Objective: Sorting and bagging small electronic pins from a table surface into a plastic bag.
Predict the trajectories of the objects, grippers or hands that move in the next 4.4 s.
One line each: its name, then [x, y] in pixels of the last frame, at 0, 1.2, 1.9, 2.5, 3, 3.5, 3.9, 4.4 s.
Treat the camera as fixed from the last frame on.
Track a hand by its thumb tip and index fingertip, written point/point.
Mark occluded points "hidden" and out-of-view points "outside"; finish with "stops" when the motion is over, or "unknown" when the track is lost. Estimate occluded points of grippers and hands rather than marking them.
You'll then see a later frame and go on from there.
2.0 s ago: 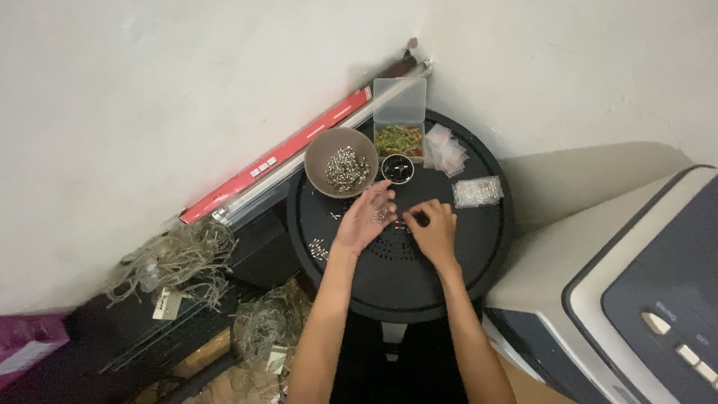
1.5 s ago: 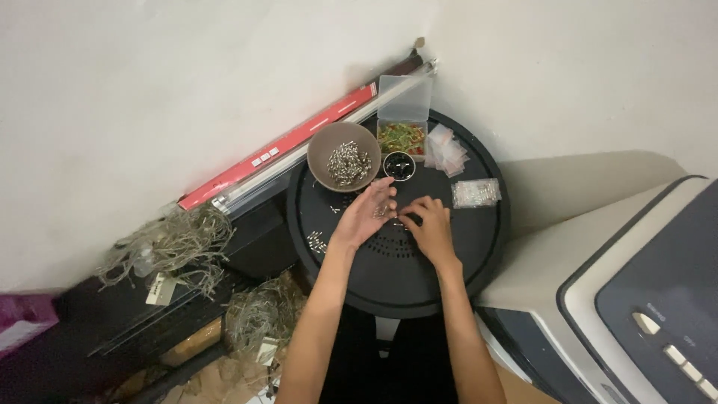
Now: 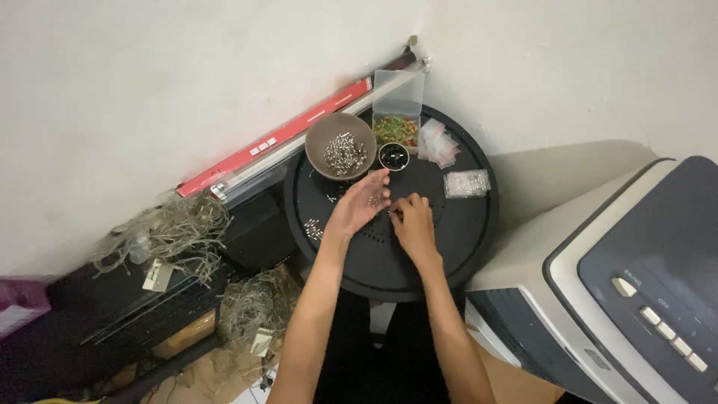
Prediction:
small clear zip bag of pins: [374, 196] [383, 193] [380, 189] [376, 181] [376, 184] [375, 185] [373, 185] [379, 190]
small metal pin: [392, 211] [401, 168] hidden hidden hidden hidden hidden hidden
left hand: [366, 180]/[387, 171] [377, 177]/[397, 173] [367, 169]/[392, 167] [390, 196]/[397, 162] [385, 186]/[397, 161] [355, 164]/[394, 162] [356, 167]/[389, 164] [359, 169]/[393, 171]
right hand: [394, 215]/[393, 213] [407, 169]/[402, 167] [416, 199]/[412, 197] [416, 197]/[410, 197] [415, 199]/[409, 198] [415, 196]/[412, 193] [405, 202]/[400, 203] [394, 204]/[392, 202]

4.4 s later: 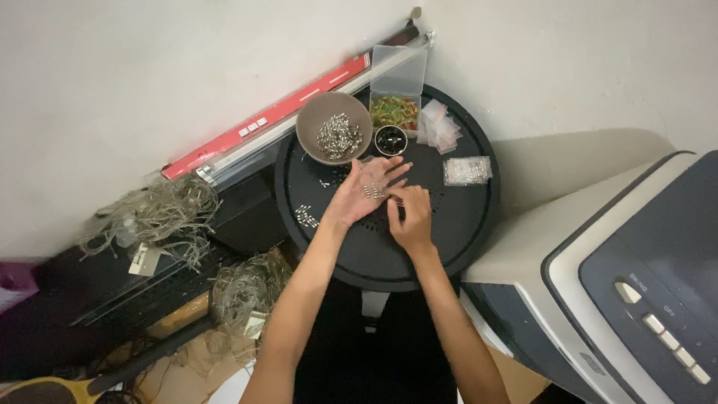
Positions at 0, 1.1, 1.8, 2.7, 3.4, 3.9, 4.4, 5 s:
small clear zip bag of pins: [374, 181] [382, 185] [379, 183] [371, 173] [377, 183] [384, 188] [385, 190] [376, 187]
small metal pin: hidden hidden hidden [397, 203] [415, 181] [407, 171] hidden hidden
left hand: [352, 158]/[389, 161] [362, 159]/[397, 158] [363, 157]/[400, 158] [352, 151]/[386, 146] [369, 165]/[396, 160] [375, 171]/[403, 174] [386, 170]/[407, 175] [369, 165]/[398, 169]
right hand: [389, 196]/[387, 194] [377, 200]/[380, 198] [378, 200]/[383, 196] [400, 209]/[401, 205] [419, 183]/[420, 182] [411, 170]/[410, 169] [399, 181]/[401, 177] [413, 201]/[409, 199]

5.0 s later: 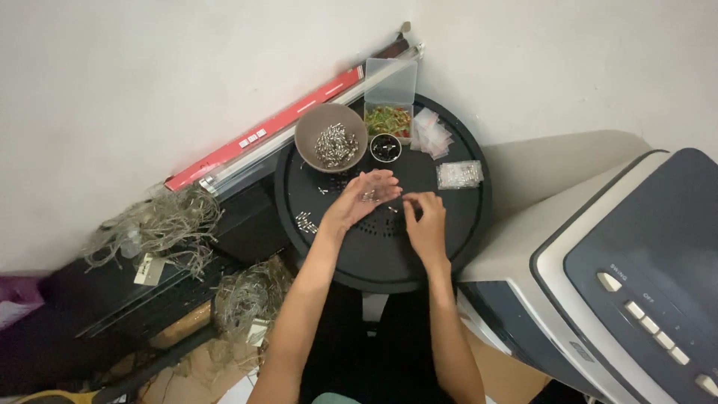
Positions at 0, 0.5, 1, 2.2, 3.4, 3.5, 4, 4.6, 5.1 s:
small clear zip bag of pins: [371, 191] [374, 193] [379, 197] [372, 189] [399, 189] [404, 187] [404, 188] [397, 198] [396, 202]
small metal pin: [393, 209] [392, 205] [417, 187] hidden hidden hidden hidden hidden hidden
left hand: [365, 170]/[392, 173] [368, 171]/[393, 172] [375, 175]/[399, 179] [358, 168]/[386, 165] [396, 180]/[403, 174] [394, 184]/[399, 179] [394, 187]/[395, 188] [401, 192]/[400, 190] [398, 190]/[402, 188]
right hand: [407, 202]/[404, 200] [396, 209]/[396, 209] [421, 191]/[421, 188] [411, 193]/[402, 190] [404, 190]/[398, 193] [410, 189]/[403, 193] [409, 190]/[404, 189] stops

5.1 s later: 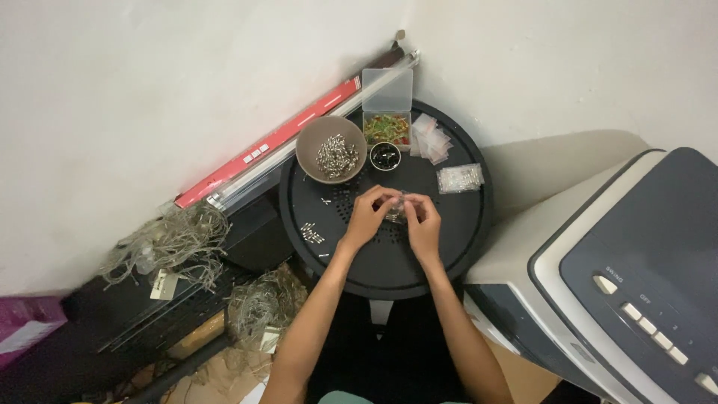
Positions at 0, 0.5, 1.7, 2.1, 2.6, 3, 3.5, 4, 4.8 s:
small clear zip bag of pins: [397, 209] [400, 208] [404, 210] [413, 203] [451, 180] [456, 175] [460, 174] stops
left hand: [399, 197]/[403, 194] [395, 194]/[399, 195] [405, 200]/[403, 202] [410, 210]/[406, 207] [447, 172]/[439, 170] [444, 165]/[440, 159] [439, 180]/[441, 171] [362, 206]/[361, 211] [289, 209]/[288, 209]
right hand: [406, 200]/[404, 197] [410, 198]/[406, 196] [407, 201]/[406, 202] [425, 197]/[424, 196] [471, 174]/[474, 177] [476, 173]/[483, 172] [471, 183]/[493, 174] [382, 197]/[379, 190] [314, 209]/[314, 202]

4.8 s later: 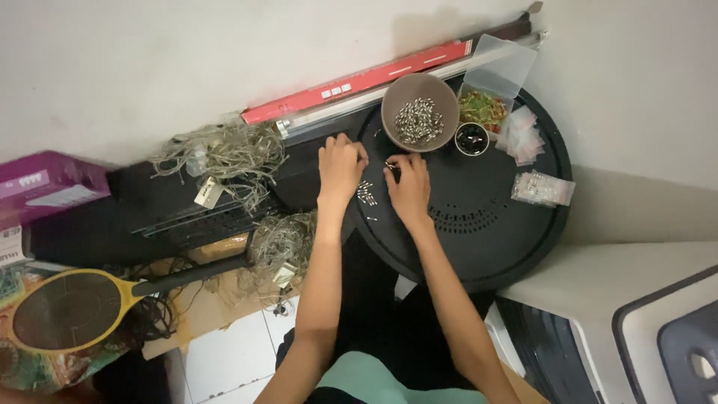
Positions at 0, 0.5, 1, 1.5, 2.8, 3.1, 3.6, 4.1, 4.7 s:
small metal pin: [389, 165] [381, 170] [384, 171] [469, 189] stops
small metal pin: hidden hidden [374, 169] [461, 189] stops
left hand: [361, 162]/[361, 161] [351, 177]/[352, 173] [365, 172]/[362, 161] [455, 187]/[450, 198] [459, 190]/[460, 187] stops
right hand: [386, 170]/[389, 163] [382, 171]/[383, 171] [386, 172]/[386, 172] [474, 190]/[472, 190] [473, 195]/[473, 193] [474, 194]/[473, 193] [474, 196]/[471, 193] [474, 195]/[473, 192] [476, 196]/[478, 191]

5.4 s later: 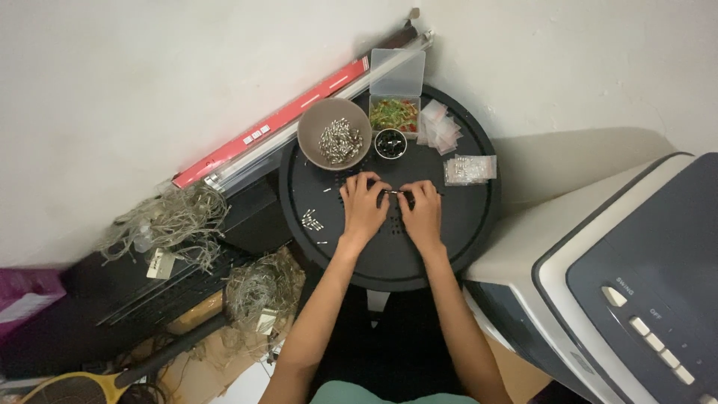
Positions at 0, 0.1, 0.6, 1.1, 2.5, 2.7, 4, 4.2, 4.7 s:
small metal pin: hidden hidden hidden hidden [312, 227] [315, 226] [398, 194] stops
left hand: [384, 197]/[386, 193] [384, 198]/[386, 193] [384, 196]/[385, 194] [378, 196]/[382, 195] [302, 204]/[301, 207] [307, 201]/[305, 201] [390, 196]/[387, 198] [392, 198]/[388, 199] [389, 197]/[384, 192]
right hand: [401, 195]/[403, 191] [401, 194]/[403, 190] [399, 194]/[401, 191] [398, 192]/[403, 186] [317, 229]/[318, 224] [319, 230]/[320, 225] [402, 198]/[401, 196] [402, 199]/[401, 197] [403, 199]/[405, 189]

